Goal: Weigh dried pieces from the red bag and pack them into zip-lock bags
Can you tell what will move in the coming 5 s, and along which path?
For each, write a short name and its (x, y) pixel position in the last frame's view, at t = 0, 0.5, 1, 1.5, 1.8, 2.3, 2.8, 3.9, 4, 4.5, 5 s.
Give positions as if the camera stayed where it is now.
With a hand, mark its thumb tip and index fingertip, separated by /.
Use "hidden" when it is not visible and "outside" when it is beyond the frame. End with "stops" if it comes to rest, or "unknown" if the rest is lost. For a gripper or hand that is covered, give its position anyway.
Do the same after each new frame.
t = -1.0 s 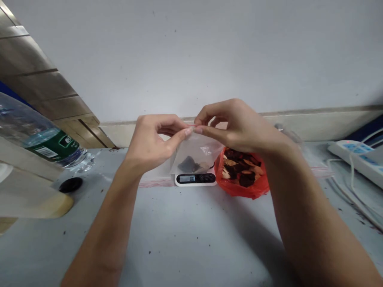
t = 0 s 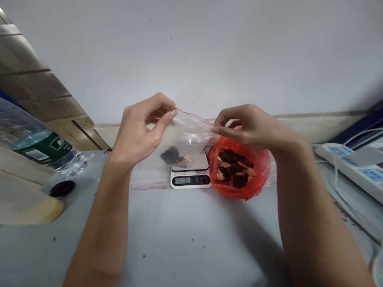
clear zip-lock bag with dark dried pieces: (186, 142) (251, 117) (282, 143) (287, 148) stops
left hand: (179, 112)/(178, 118) (228, 112)/(242, 111) (234, 161)/(235, 167) (210, 156)/(212, 164) (207, 157)/(208, 166) (197, 159)/(199, 165) (197, 159)/(197, 165) (200, 162)/(199, 166) (200, 162)/(199, 166) (198, 162)/(197, 163) (176, 162)/(177, 155)
right hand: (210, 132)/(218, 136) (246, 122)/(230, 123) (264, 160)/(258, 133) (225, 180)/(220, 170) (218, 173)/(216, 168) (234, 160)/(224, 162) (220, 173)/(217, 167) (225, 174)/(219, 170) (226, 174)/(219, 169) (237, 168)/(225, 161) (237, 156)/(221, 142)

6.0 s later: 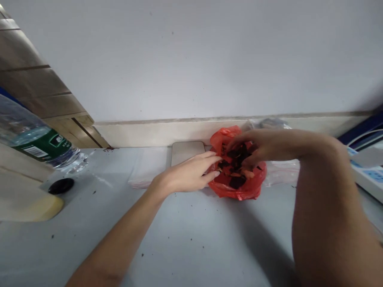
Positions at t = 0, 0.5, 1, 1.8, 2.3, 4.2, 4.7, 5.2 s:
handful of dried peel pieces: hidden hidden (254, 149) (188, 154) (185, 154) stops
dried peel piece: hidden hidden hidden hidden hidden (214, 154) (185, 156) (184, 157)
left hand: (219, 171)/(225, 166) (234, 166)/(241, 141) (207, 156)/(215, 141) (165, 160)/(168, 152) (160, 164)/(163, 158) (142, 175)/(156, 176) (140, 175)/(157, 176) (138, 175)/(157, 176)

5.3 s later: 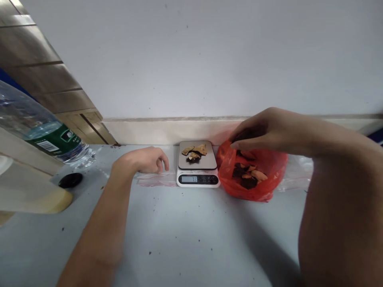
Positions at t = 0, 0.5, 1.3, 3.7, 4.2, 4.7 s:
clear zip-lock bag with red seal: (157, 172) (157, 172) (157, 172) (157, 172) (159, 172) (166, 159)
dried peel piece: hidden (210, 148) (205, 159) stops
left hand: (148, 172)/(165, 173) (153, 173)/(165, 173) (152, 173)/(165, 174) (219, 154)/(219, 156) (158, 179)/(161, 176) (169, 151)/(168, 141)
right hand: (231, 145)/(230, 150) (209, 156)/(205, 152) (252, 164)/(257, 168) (248, 165)/(253, 163) (215, 158)/(204, 152) (186, 149)/(179, 148)

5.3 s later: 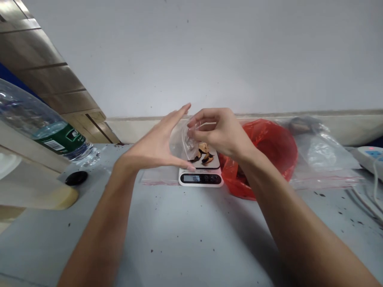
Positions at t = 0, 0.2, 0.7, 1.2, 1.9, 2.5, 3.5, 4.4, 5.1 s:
clear zip-lock bag with red seal: (181, 143) (178, 142) (171, 156) (173, 159) (176, 158) (168, 159) (167, 161) (170, 157) (181, 149)
handful of dried peel pieces: (201, 154) (201, 154) (194, 151) (198, 152) (198, 146) (161, 170) (155, 172) (163, 170) (183, 166)
dried peel piece: (208, 159) (208, 159) (208, 159) (208, 159) (208, 159) (208, 159) (200, 154) (186, 140) hidden
left hand: (201, 164)/(195, 112) (193, 157)/(185, 125) (186, 168)/(182, 146) (188, 171)/(183, 151) (197, 169)/(188, 147) (192, 154)/(186, 133) (189, 166)/(183, 153) (196, 157)/(189, 139) (186, 122)/(181, 112)
right hand: (191, 134)/(189, 131) (193, 135)/(197, 129) (188, 164)/(195, 149) (202, 157)/(196, 154) (201, 151)/(190, 155) (178, 132)/(175, 129) (203, 155)/(195, 159) (183, 139)/(183, 138) (182, 133)/(207, 132)

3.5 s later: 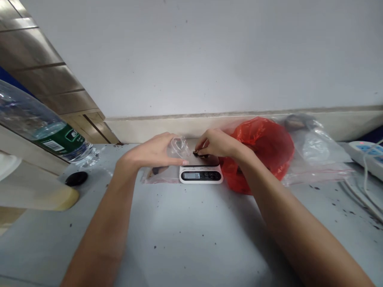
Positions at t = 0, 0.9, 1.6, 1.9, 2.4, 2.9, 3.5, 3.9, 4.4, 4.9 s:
clear zip-lock bag with red seal: (169, 158) (172, 155) (183, 146) (194, 146) (202, 147) (203, 153) (202, 152) (202, 149) stops
handful of dried peel pieces: (157, 170) (164, 168) (185, 161) (196, 163) (204, 165) (206, 168) (204, 167) (201, 164) (206, 162) (205, 159)
dried peel piece: (200, 152) (186, 138) hidden hidden hidden hidden hidden hidden hidden hidden
left hand: (190, 163)/(183, 151) (196, 154)/(189, 137) (186, 120)/(181, 110) (186, 121)/(183, 119) (187, 126)/(182, 132) (197, 133)/(193, 143) (190, 131)/(184, 139) (193, 129)/(186, 136) (195, 128)/(192, 134) (197, 126)/(191, 134)
right hand: (202, 153)/(194, 156) (183, 137)/(183, 136) (183, 130)/(207, 129) (195, 129)/(212, 129) (206, 127)/(208, 124) (199, 133)/(202, 140) (218, 130)/(224, 134) (211, 130)/(217, 134) (202, 128)/(207, 136) (214, 131)/(224, 135)

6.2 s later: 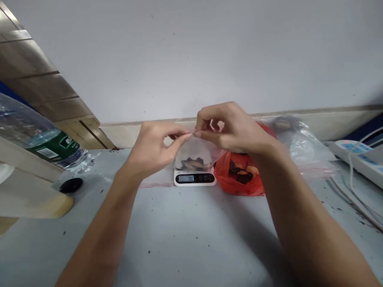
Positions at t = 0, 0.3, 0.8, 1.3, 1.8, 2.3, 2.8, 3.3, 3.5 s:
clear zip-lock bag with red seal: (194, 153) (192, 153) (194, 153) (188, 147) (330, 85) (298, 137) (300, 140) stops
handful of dried peel pieces: (193, 164) (191, 165) (194, 168) (177, 160) (280, 89) (299, 113) (299, 120) stops
left hand: (189, 134)/(193, 141) (188, 134)/(193, 142) (180, 133)/(185, 142) (181, 125)/(186, 133) (233, 140)/(241, 145) (244, 161)/(248, 167) (237, 160)/(240, 166) (209, 155)/(215, 163) (208, 155)/(211, 164)
right hand: (196, 133)/(204, 140) (186, 135)/(205, 142) (204, 130)/(216, 135) (209, 144)/(212, 143) (319, 103)/(286, 85) (276, 147)/(272, 123) (273, 138)/(272, 120) (236, 177)/(228, 169) (232, 180)/(232, 174)

